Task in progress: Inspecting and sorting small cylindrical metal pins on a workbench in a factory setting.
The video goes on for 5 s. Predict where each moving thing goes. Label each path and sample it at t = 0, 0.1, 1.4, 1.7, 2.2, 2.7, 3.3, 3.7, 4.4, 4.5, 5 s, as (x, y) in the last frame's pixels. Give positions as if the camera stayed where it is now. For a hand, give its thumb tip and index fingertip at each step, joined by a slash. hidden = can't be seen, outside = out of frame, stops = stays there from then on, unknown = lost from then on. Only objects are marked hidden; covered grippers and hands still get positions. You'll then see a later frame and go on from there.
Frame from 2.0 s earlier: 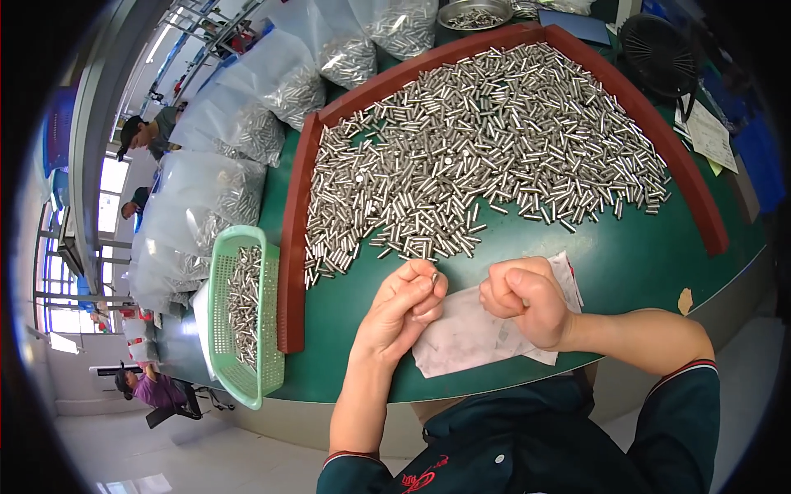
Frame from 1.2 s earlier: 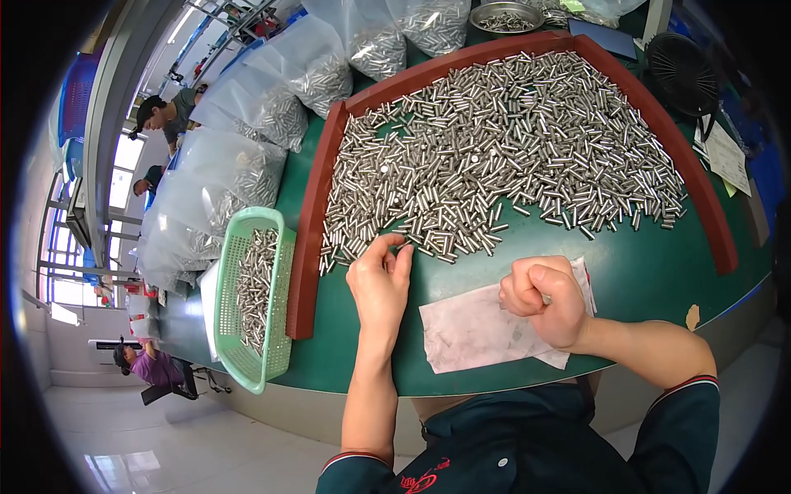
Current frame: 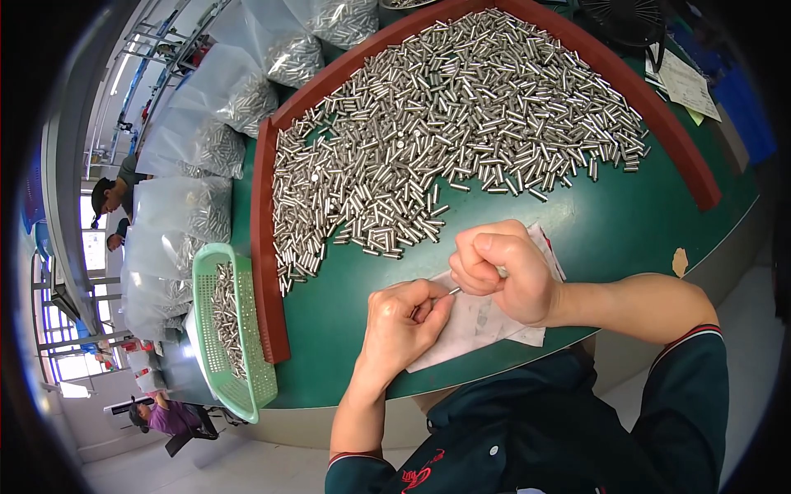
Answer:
small metal pin: (441, 287) (452, 292) hidden (403, 281) (407, 269) (393, 269) hidden hidden hidden hidden hidden
small metal pin: hidden hidden hidden hidden hidden hidden hidden hidden (381, 158) (357, 138) hidden
right hand: (471, 244)/(500, 277) (471, 246)/(499, 278) (466, 277)/(485, 300) (470, 268)/(496, 299) (469, 262)/(497, 289) (471, 255)/(498, 285) (466, 260)/(495, 287) (471, 272)/(494, 295) (461, 301)/(479, 312) (459, 302)/(478, 312) (450, 304)/(469, 314)

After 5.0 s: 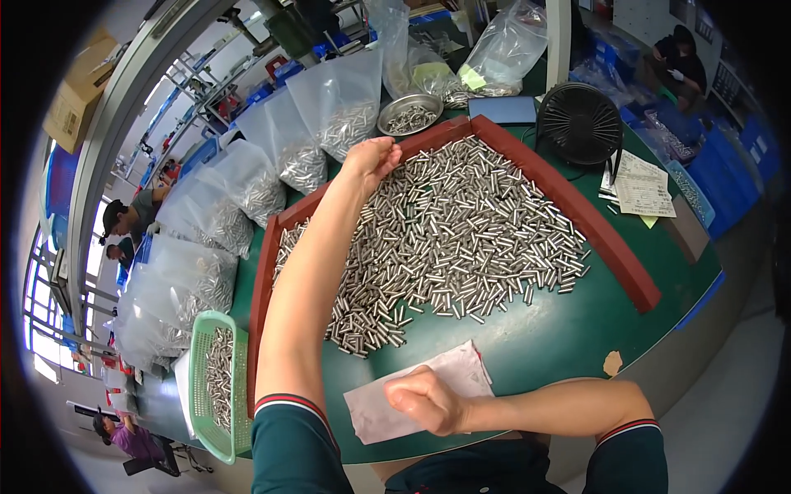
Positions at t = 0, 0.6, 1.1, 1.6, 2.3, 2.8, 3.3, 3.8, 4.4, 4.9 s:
small metal pin: hidden hidden hidden hidden (395, 384) (400, 383) hidden hidden (357, 357) hidden
left hand: (386, 142)/(389, 141) (362, 162)/(362, 156) (345, 364)/(344, 360) (360, 367)/(355, 365) (390, 391)/(388, 386) (394, 387)/(389, 387) (394, 388)/(388, 389) (384, 386)/(381, 383) (348, 354)/(361, 352) (344, 360)/(338, 353)
right hand: (392, 398)/(409, 406) (389, 400)/(405, 404) (412, 362)/(431, 381) (412, 363)/(429, 385) (411, 351)/(430, 378) (404, 360)/(424, 381) (398, 367)/(419, 386) (384, 374)/(404, 388) (393, 367)/(414, 385) (394, 364)/(415, 382)

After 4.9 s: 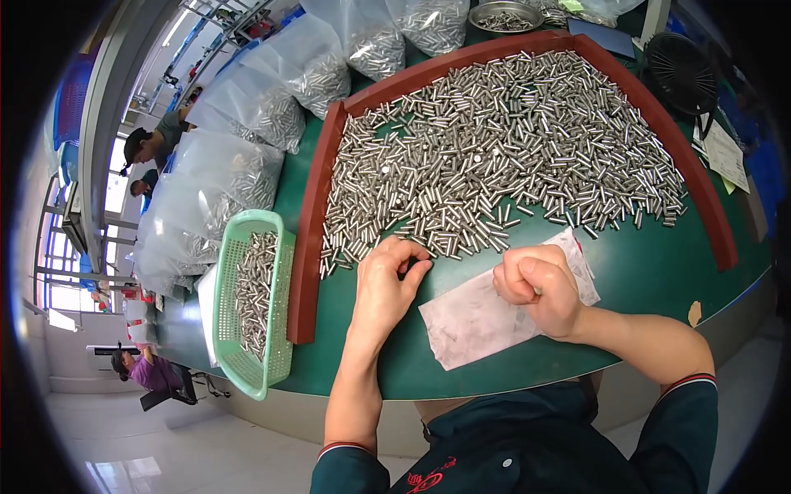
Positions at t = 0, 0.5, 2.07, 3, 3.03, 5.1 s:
small metal pin: hidden hidden (490, 294) (467, 274) (467, 275) (434, 254)
left hand: (424, 267)/(419, 257) (428, 266)/(423, 261) (482, 299)/(477, 298) (469, 282)/(472, 269) (469, 283)/(471, 270) (424, 246)/(442, 249)

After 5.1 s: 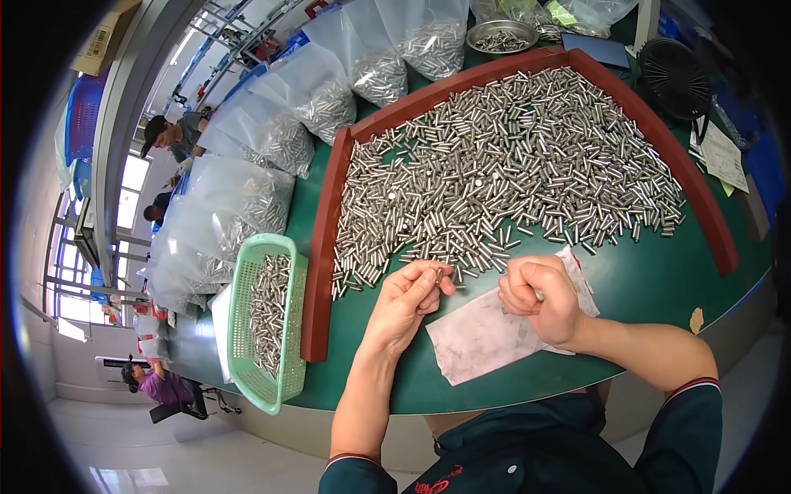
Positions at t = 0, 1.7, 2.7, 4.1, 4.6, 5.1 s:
left hand: (429, 268)/(447, 270) (438, 277)/(446, 279) (431, 276)/(428, 280) (400, 261)/(414, 280) (452, 279)/(448, 274) (427, 269)/(433, 267)

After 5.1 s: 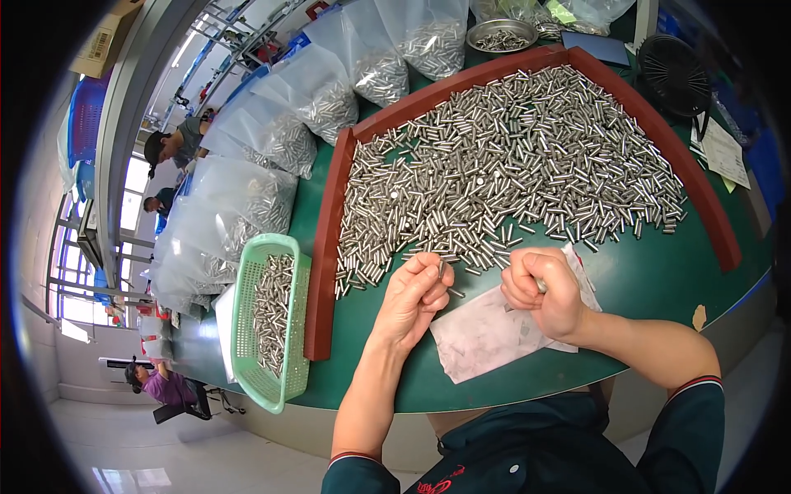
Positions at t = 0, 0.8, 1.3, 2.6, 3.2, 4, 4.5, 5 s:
small metal pin: (441, 268) (474, 287) (498, 309) (452, 284) hidden hidden hidden hidden
small metal pin: hidden hidden hidden hidden hidden (454, 275) (490, 302) (492, 312)
left hand: (429, 267)/(435, 265) (466, 289)/(468, 289) (489, 315)/(483, 314) (443, 280)/(450, 283) (466, 284)/(457, 274) (448, 275)/(459, 270) (479, 311)/(483, 302) (485, 317)/(477, 316)

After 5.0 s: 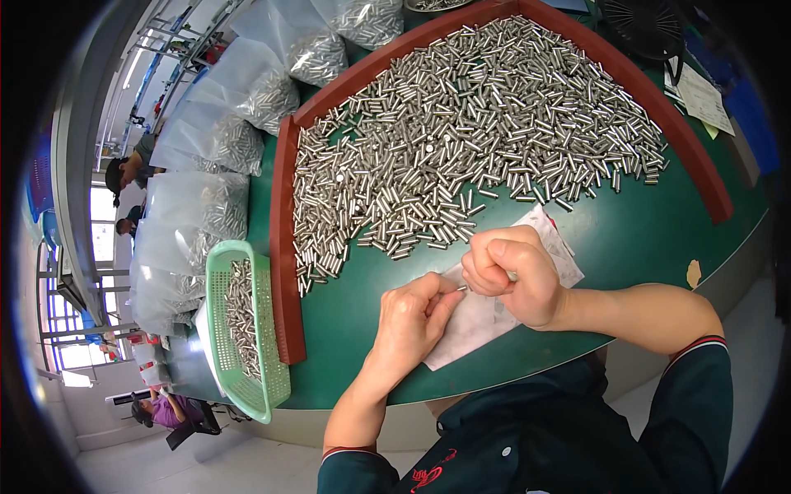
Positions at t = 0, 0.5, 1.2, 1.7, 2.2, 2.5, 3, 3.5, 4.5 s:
small metal pin: (461, 289) (460, 288) (431, 277) (407, 267) hidden hidden hidden hidden hidden
small metal pin: hidden hidden hidden hidden hidden (399, 255) (464, 288) (464, 288) (410, 261)
left hand: (454, 296)/(446, 295) (452, 297)/(446, 295) (453, 294)/(442, 300) (394, 269)/(406, 259) (362, 247)/(382, 257) (393, 265)/(386, 261) (451, 296)/(447, 295) (452, 298)/(446, 297) (400, 264)/(401, 268)

